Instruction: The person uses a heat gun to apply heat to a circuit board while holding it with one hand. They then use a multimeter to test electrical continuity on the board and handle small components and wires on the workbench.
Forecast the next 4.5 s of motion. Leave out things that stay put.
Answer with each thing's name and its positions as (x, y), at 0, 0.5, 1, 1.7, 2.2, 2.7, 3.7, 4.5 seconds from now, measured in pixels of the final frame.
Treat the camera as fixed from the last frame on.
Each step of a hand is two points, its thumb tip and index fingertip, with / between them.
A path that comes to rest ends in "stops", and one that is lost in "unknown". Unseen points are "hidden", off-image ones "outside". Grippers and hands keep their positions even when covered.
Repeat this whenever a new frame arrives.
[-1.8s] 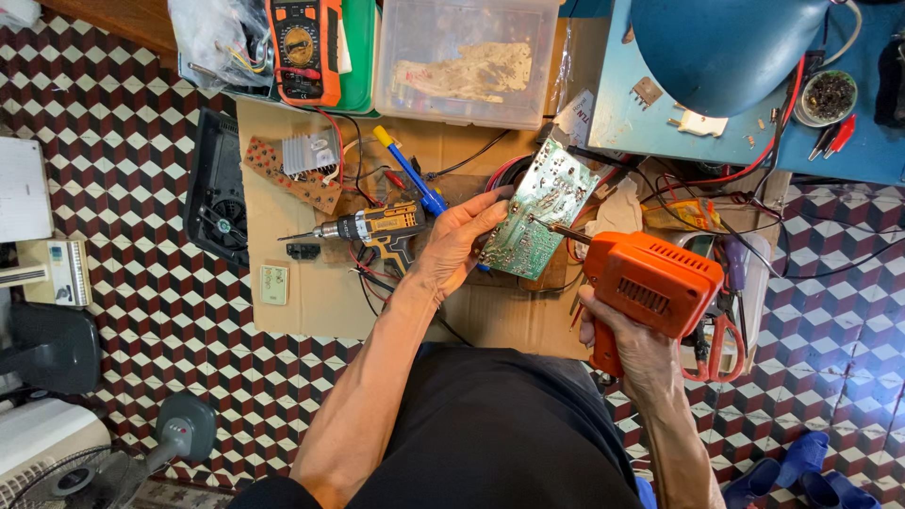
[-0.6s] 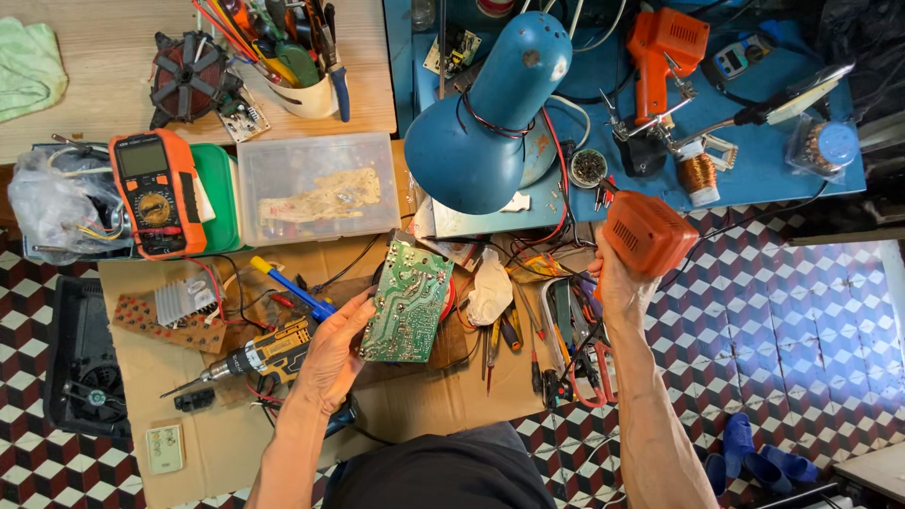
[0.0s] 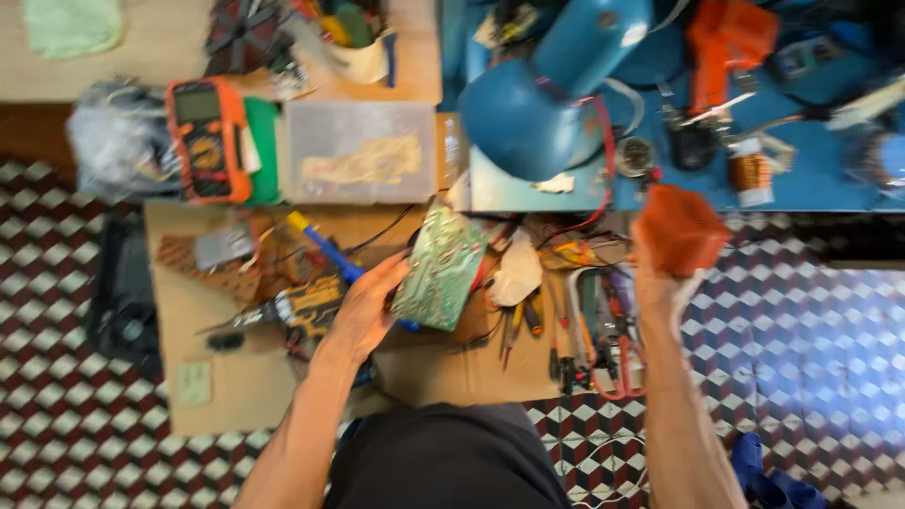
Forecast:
orange soldering gun: (679, 230) (512, 325) (483, 324) (486, 325) (488, 323) (490, 321) stops
left hand: (405, 266)/(420, 251) (398, 261)/(411, 245) (396, 262)/(409, 245) (399, 264)/(412, 249) (400, 264)/(410, 249) (406, 259)/(410, 249) (395, 272)/(406, 255) (409, 284)/(410, 252)
right hand: (642, 231)/(688, 212) (483, 332)/(490, 320) (461, 331)/(473, 312) (464, 332)/(476, 312) (465, 331)/(476, 314) (468, 326)/(477, 309) stops

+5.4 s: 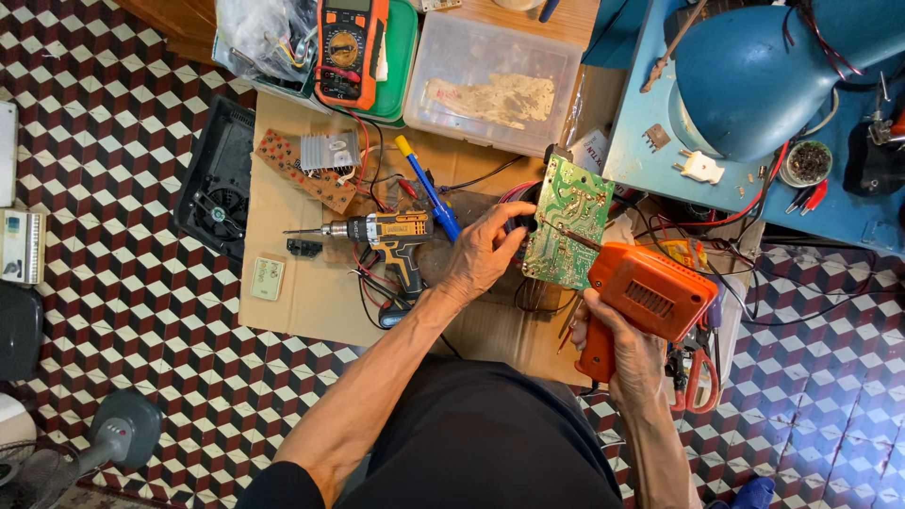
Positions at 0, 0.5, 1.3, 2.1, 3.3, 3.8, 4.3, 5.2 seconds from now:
orange soldering gun: (646, 293) (706, 351) (743, 372) (726, 354) stops
green circuit board: (567, 222) (584, 232) (579, 228) (608, 237) (636, 283) (652, 291) (600, 243) (572, 223)
small dark cylindrical capacitor: hidden hidden hidden hidden hidden hidden (511, 213) (520, 243)
left hand: (523, 233)/(527, 210) (519, 244)/(521, 245) (541, 271)/(536, 267) (611, 289)/(596, 267) (554, 235)/(555, 218) (561, 217)/(564, 213) (514, 229)/(508, 200) (498, 239)/(517, 244)
right hand: (589, 300)/(594, 296) (647, 332)/(654, 326) (714, 386)/(757, 403) (632, 278)/(620, 256) (673, 320)/(671, 285) (678, 332)/(676, 300) (634, 278)/(643, 240) (573, 301)/(579, 267)

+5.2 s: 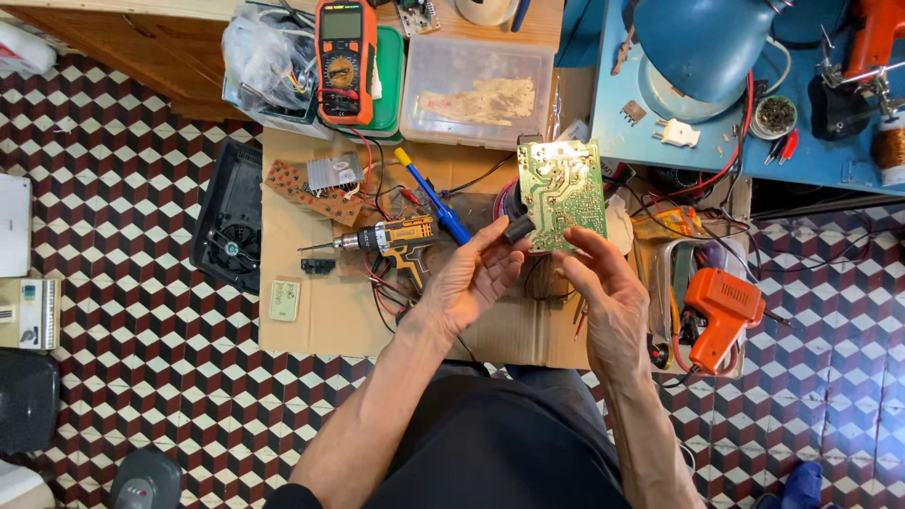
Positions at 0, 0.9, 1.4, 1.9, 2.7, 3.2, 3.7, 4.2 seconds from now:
small dark cylindrical capacitor: (518, 228) (557, 296) (520, 290) (567, 178) (595, 148) stops
left hand: (498, 224)/(515, 230) (550, 304)/(544, 291) (509, 284)/(511, 273) (570, 187)/(570, 154) (587, 162)/(603, 138) (585, 156)/(604, 119) stops
right hand: (571, 265)/(572, 239) (577, 295)/(564, 285) (614, 280)/(596, 258) (636, 254)/(623, 239) (610, 155)/(619, 135) (607, 158)/(614, 141) (609, 154)/(611, 138) (613, 150)/(611, 136)

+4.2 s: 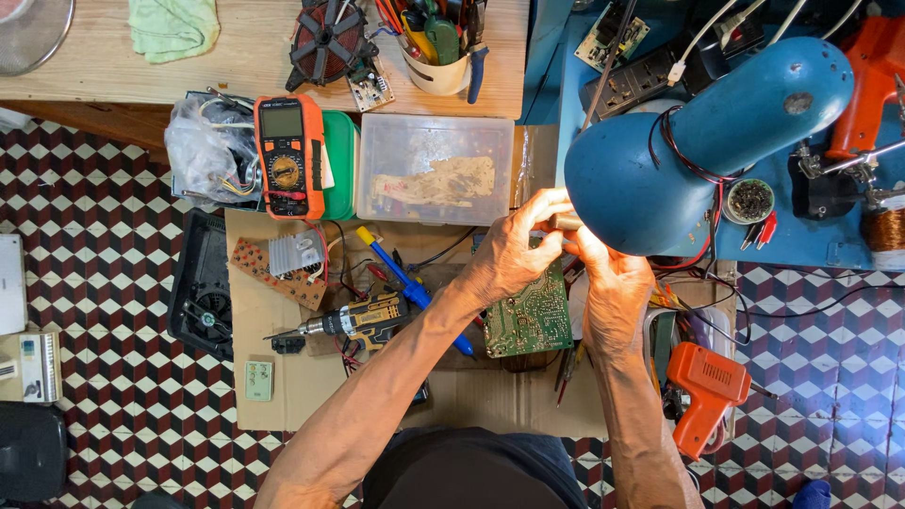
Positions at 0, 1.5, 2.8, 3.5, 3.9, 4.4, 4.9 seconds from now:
orange digital multimeter: (290, 158) (290, 158) (277, 164) (291, 153) (357, 145) (406, 154) (397, 151)
left hand: (558, 234)/(573, 190) (337, 364)/(342, 350) (278, 193)/(254, 180) (251, 162)/(242, 161) (316, 172)/(315, 157) (387, 175)/(382, 171) (391, 168)/(378, 172)
right hand: (585, 232)/(582, 212) (410, 422)/(405, 389) (378, 385)/(380, 360) (295, 204)/(321, 183) (357, 212)/(364, 181) (408, 221)/(424, 195) (381, 229)/(400, 193)

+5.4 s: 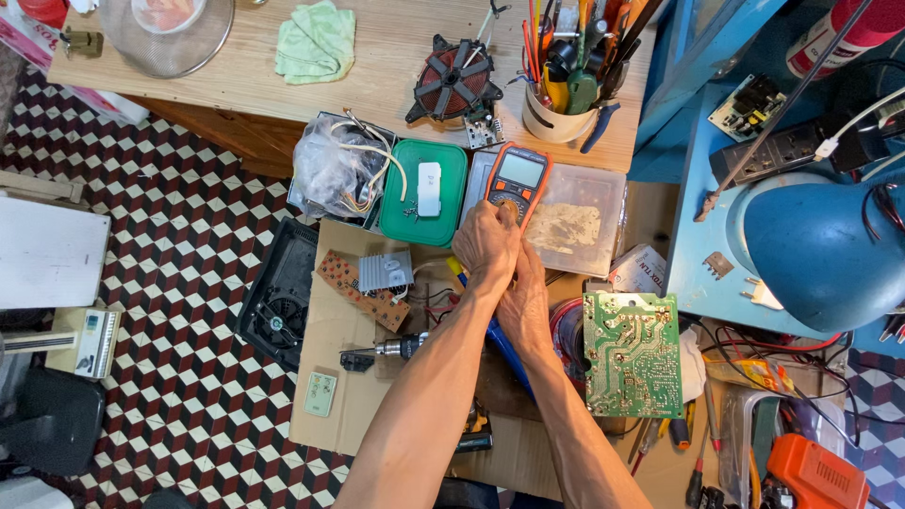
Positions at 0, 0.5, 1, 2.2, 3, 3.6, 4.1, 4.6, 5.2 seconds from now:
blue desoldering pump with yellow tip: (498, 334) (498, 334) (498, 334) (498, 334) (497, 334) (537, 361) stops
yellow and black cordless drill: (431, 356) (431, 356) (431, 356) (431, 356) (431, 356) (431, 356) (431, 356) (459, 375) (515, 455)
red and black multimeter probes with leads: (426, 405) (426, 405) (426, 405) (426, 405) (426, 405) (426, 405) (437, 388) (435, 394) (438, 358)
left hand: (506, 209)/(495, 217) (498, 217)/(485, 215) (514, 218)/(506, 214) (517, 210)/(502, 223) (423, 308)/(421, 304) (452, 335)/(454, 316) (440, 319)/(435, 307) (454, 329)/(437, 324) (460, 326)/(457, 312)
right hand: (483, 269)/(510, 234) (506, 281)/(527, 245) (504, 262)/(530, 226) (494, 270)/(523, 227) (509, 368)/(515, 343) (526, 403)/(544, 379) (485, 417)/(500, 402) (454, 417)/(478, 395) outside/(540, 478)

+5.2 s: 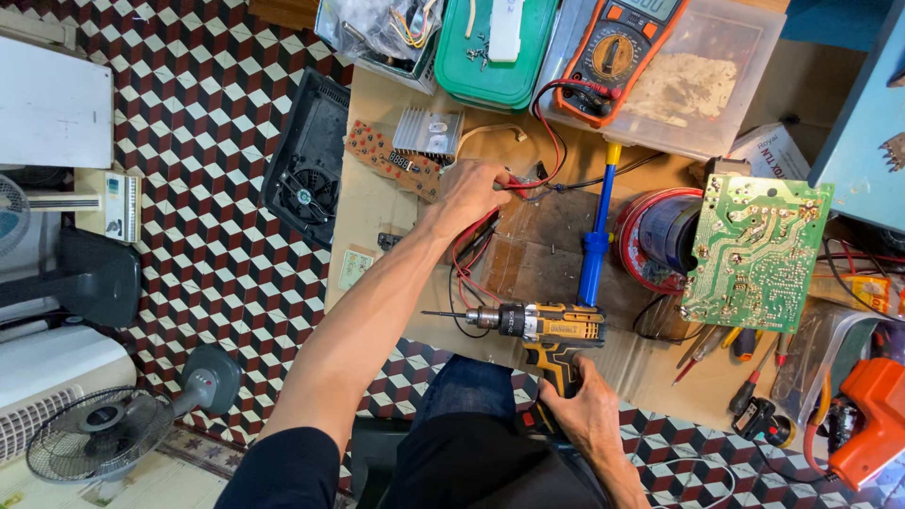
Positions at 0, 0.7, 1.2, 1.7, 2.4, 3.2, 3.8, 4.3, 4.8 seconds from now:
small dark cylindrical capacitor: hidden hidden hidden hidden hidden (830, 359) (849, 357) (853, 346) (835, 330)
yellow and black cordless drill: (557, 331) (589, 345) (550, 299) (487, 246) (491, 230) stops
red and black multimeter probes with leads: (474, 238) (468, 248) (278, 310) (245, 323) outside outside outside (866, 386) (854, 376)
left hand: (510, 197)/(507, 181) (454, 276)/(450, 287) (229, 405)/(263, 377) (190, 499)/(243, 442) outside (831, 371)/(828, 318) (850, 381)/(846, 320) (830, 350)/(835, 316) (812, 340)/(817, 303)
right hand: (543, 382)/(576, 357) (568, 396)/(599, 372) (534, 348)/(569, 320) (477, 290)/(505, 267) outside/(804, 426) outside/(882, 406) outside/(847, 356) (867, 378)/(817, 341) (849, 368)/(794, 352)

